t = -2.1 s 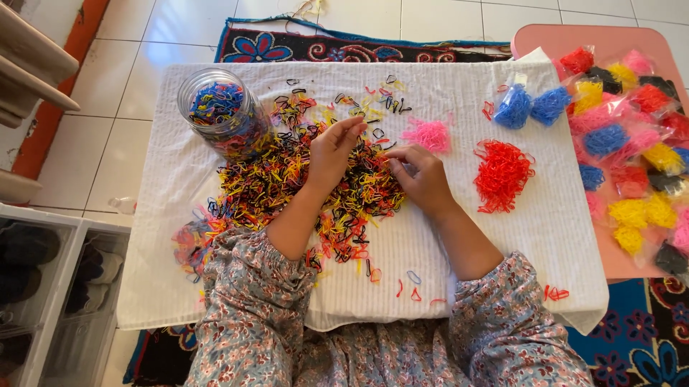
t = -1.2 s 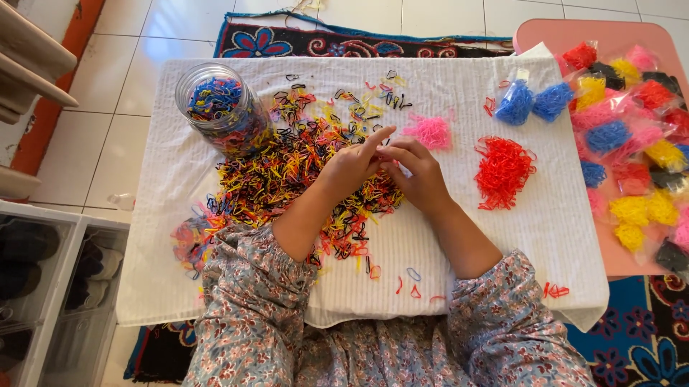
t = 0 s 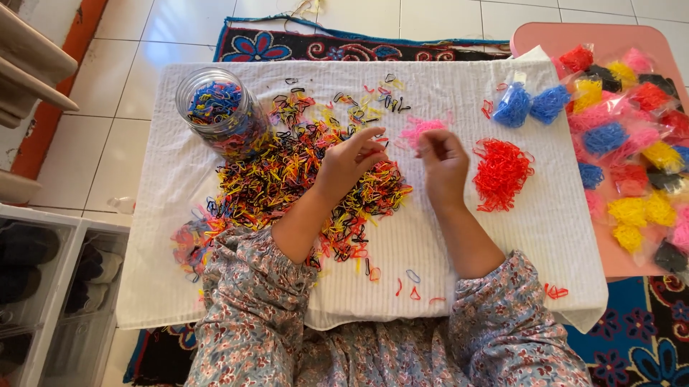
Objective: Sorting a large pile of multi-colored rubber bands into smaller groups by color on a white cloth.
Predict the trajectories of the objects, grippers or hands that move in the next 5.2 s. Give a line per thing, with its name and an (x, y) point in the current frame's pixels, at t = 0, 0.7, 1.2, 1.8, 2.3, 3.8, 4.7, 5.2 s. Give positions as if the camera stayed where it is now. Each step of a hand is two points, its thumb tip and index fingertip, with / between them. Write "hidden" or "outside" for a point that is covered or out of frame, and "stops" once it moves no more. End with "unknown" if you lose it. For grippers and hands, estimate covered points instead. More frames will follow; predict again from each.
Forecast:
clump of multicolored rubber bands: hidden hidden hidden (378, 189) (358, 153) (355, 154) (361, 140) (357, 143)
pink rubber band: hidden (385, 156) (420, 145) (422, 134) hidden hidden hidden hidden
left hand: (384, 156)/(383, 131) (382, 159)/(386, 138) (373, 147)/(378, 132) (384, 213)/(394, 190) (353, 151)/(360, 140) (356, 159)/(361, 150) (351, 139)/(353, 134) (348, 129)/(331, 132)
right hand: (419, 138)/(423, 135) (385, 158)/(386, 152) (430, 131)/(429, 134) (433, 134)/(426, 131) (379, 183)/(368, 175) (379, 173)/(376, 164) (433, 134)/(432, 135) (402, 147)/(402, 141)

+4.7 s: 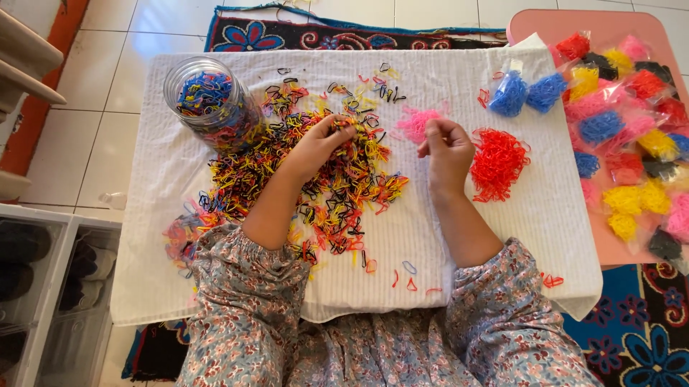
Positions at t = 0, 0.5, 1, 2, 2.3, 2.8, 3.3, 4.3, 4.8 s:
clump of multicolored rubber bands: (356, 130) (352, 133) (357, 140) (352, 135) (362, 144) (358, 144) (360, 144) (367, 146) (368, 147)
left hand: (345, 130)/(348, 124) (343, 120)/(326, 123) (357, 138)/(347, 130) (345, 125)/(332, 125) (358, 137)/(346, 131) (353, 134)/(345, 128) (355, 137)/(350, 129) (354, 150)/(352, 140) (355, 152)/(356, 139)
right hand: (428, 123)/(428, 125) (397, 137)/(397, 131) (375, 155)/(378, 141) (397, 145)/(395, 127) (382, 148)/(381, 138) (385, 150)/(387, 149) (387, 152)/(393, 143) (371, 162)/(368, 160) (368, 166)/(365, 158)

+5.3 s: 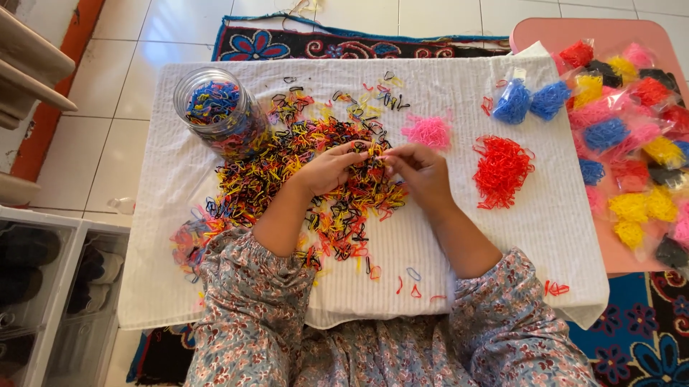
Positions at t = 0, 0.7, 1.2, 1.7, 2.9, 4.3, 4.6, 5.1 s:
pink rubber band: (382, 157) (440, 138) hidden hidden hidden hidden hidden hidden
left hand: (361, 159)/(366, 146) (363, 169)/(373, 154) (364, 168)/(374, 153) (362, 167)/(372, 154) (375, 179)/(388, 151) (376, 160)/(376, 154) stops
right hand: (386, 160)/(385, 154) (452, 133)/(458, 118) (400, 146)/(403, 136) (394, 153)/(392, 148) (373, 170)/(372, 163) (382, 162)/(384, 158) stops

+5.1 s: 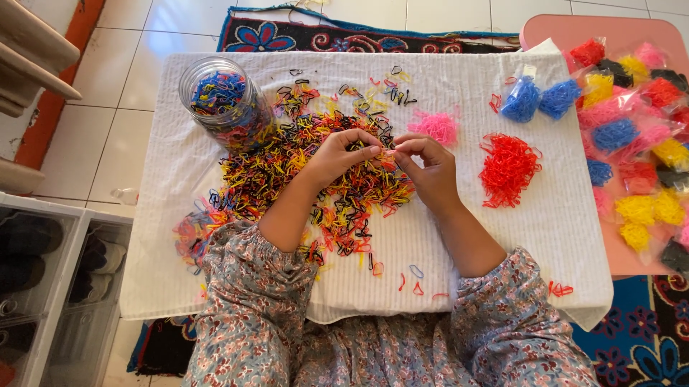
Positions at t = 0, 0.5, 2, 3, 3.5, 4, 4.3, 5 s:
pink rubber band: (389, 152) (445, 125) hidden hidden hidden hidden hidden hidden
left hand: (381, 150)/(382, 145) (368, 135)/(373, 127) (355, 168)/(360, 154) (348, 129)/(355, 132) (367, 152)/(367, 134) (380, 149)/(376, 145) (385, 159)/(380, 154) (380, 151)/(377, 148)
right hand: (393, 153)/(396, 150) (444, 124)/(448, 122) (449, 127)/(449, 119) (392, 169)/(378, 171) (394, 161)/(383, 160) (394, 153)/(392, 144) (386, 160)/(386, 150) (397, 150)/(399, 145)

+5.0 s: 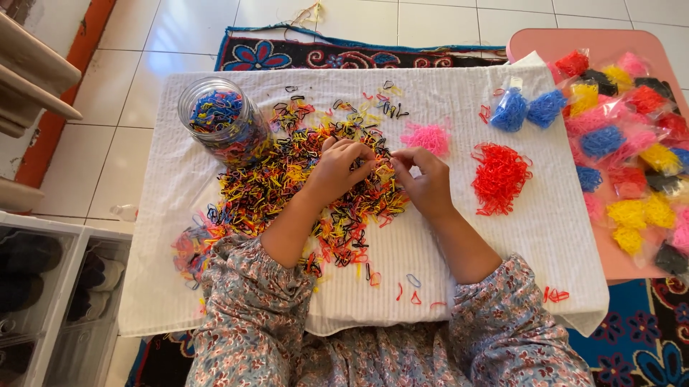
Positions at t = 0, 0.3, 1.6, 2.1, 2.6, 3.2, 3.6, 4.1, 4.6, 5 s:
pink rubber band: (385, 160) (381, 162) (419, 141) hidden hidden hidden hidden hidden hidden hidden
left hand: (374, 162)/(372, 159) (376, 162)/(371, 159) (369, 163)/(378, 161) (371, 169)/(372, 163) (376, 161)/(376, 157) (352, 145)/(356, 141) (341, 143)/(347, 137) (354, 157)/(355, 150) (351, 158)/(356, 150) (350, 151)/(354, 140)
right hand: (391, 161)/(392, 156) (386, 163)/(386, 156) (422, 146)/(416, 136) (386, 177)/(383, 171) (384, 168)/(386, 158) (433, 137)/(432, 143) (411, 144)/(416, 146) (378, 176)/(374, 171) stops

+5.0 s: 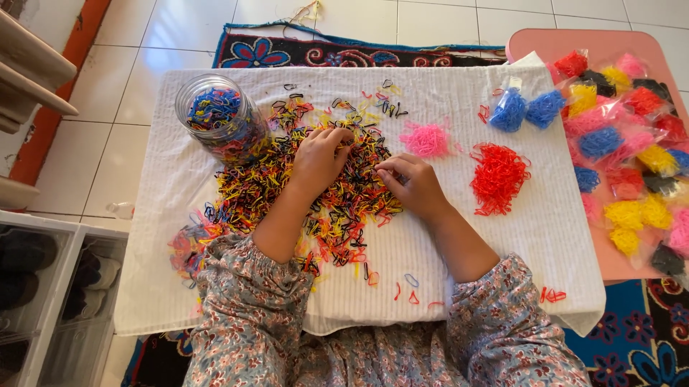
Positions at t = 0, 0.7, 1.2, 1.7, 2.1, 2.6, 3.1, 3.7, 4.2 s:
pink rubber band: hidden (375, 155) (391, 155) (429, 140) hidden hidden hidden hidden hidden
left hand: (348, 150)/(353, 140) (369, 156)/(372, 147) (379, 168)/(379, 157) (369, 182)/(372, 171) (340, 148)/(338, 128) (347, 162)/(344, 155) (370, 165)/(373, 159) (376, 169)/(378, 159) (376, 167)/(375, 153)
right hand: (380, 171)/(376, 168) (381, 169)/(379, 154) (391, 155)/(394, 152) (431, 138)/(435, 132) (378, 172)/(375, 166) (385, 165)/(382, 160) (384, 167)/(380, 160) (380, 172)/(378, 163) (387, 167)/(387, 159)

